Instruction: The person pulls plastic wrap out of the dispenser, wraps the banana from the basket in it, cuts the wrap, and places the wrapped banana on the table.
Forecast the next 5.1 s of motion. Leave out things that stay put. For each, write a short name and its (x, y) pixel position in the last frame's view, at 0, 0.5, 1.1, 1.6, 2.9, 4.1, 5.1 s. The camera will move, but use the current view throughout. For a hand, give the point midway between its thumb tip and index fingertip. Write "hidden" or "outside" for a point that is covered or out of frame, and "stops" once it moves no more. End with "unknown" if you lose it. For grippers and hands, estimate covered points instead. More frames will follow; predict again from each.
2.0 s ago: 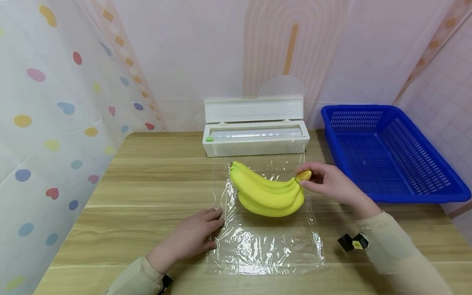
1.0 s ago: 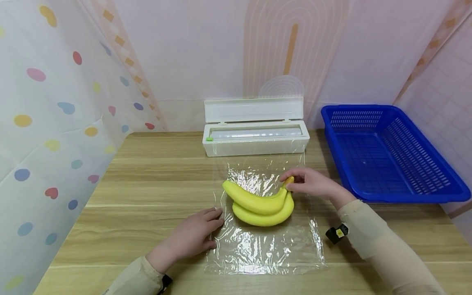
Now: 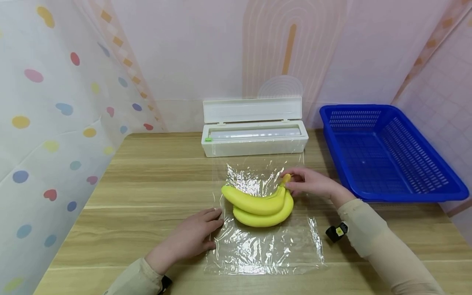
clear plastic wrap sheet: (262, 221) (262, 221) (262, 220) (262, 220) (263, 221) (262, 215) (262, 204)
left hand: (210, 232) (209, 231) (210, 232) (207, 238) (200, 269) (197, 252) (188, 232)
right hand: (271, 182) (274, 182) (294, 194) (301, 213) (310, 267) (319, 247) (325, 225)

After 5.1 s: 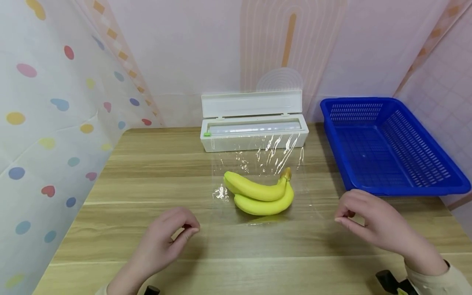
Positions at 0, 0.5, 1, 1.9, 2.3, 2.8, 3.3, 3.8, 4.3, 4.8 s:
bunch of yellow bananas: (261, 196) (261, 196) (261, 196) (258, 195) (258, 192) (258, 188) (258, 188) (258, 188) (259, 186) (258, 183)
clear plastic wrap sheet: (262, 199) (260, 190) (260, 189) (259, 186) (258, 183) (258, 180) (258, 180) (257, 180) (259, 178) (258, 176)
left hand: (187, 228) (196, 205) (199, 193) (203, 191) (204, 190) (205, 186) (202, 185) (219, 187) unknown
right hand: (325, 220) (312, 191) (304, 181) (293, 188) (292, 187) (291, 185) (295, 174) (276, 180) (265, 189) (263, 182)

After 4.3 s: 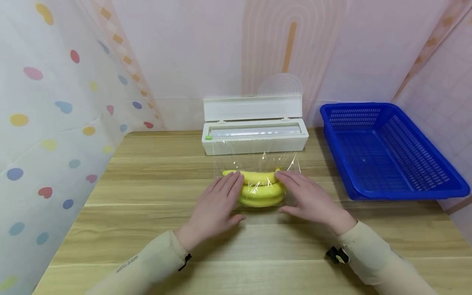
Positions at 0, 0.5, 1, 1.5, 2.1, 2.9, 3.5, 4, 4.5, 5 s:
bunch of yellow bananas: (260, 188) (259, 186) (259, 185) (257, 178) (252, 168) (250, 157) stops
clear plastic wrap sheet: (260, 180) (259, 178) (259, 177) (258, 173) (252, 166) (252, 158) (252, 157) (252, 159) (252, 160) (256, 156)
right hand: (266, 191) (264, 185) (263, 183) (260, 177) (256, 161) (257, 145) (258, 144) (257, 146) (255, 147) (243, 138)

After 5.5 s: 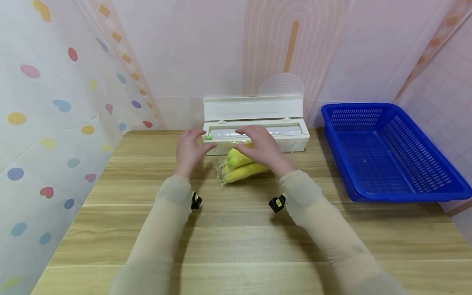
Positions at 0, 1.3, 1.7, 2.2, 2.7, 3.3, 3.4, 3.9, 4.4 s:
right hand: (224, 139) (198, 138) (198, 139) (199, 140) (200, 140) (200, 137) (201, 138) (224, 134) (243, 133)

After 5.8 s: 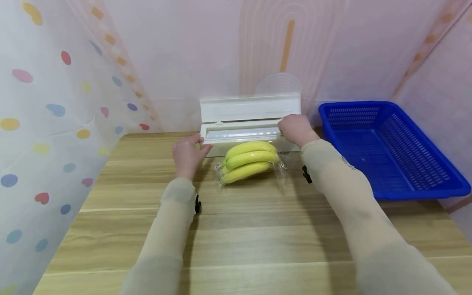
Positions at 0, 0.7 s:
green sliding cutter: (282, 134) (295, 133)
right hand: (278, 133) (291, 132)

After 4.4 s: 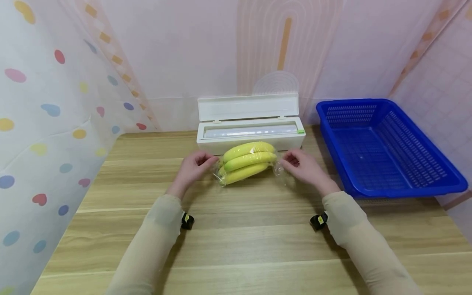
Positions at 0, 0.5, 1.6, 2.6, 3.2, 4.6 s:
left hand: (207, 161) (215, 170) (204, 165) (224, 152) (220, 171) (217, 159)
right hand: (271, 161) (262, 164) (267, 159) (262, 157) (251, 153) (271, 153)

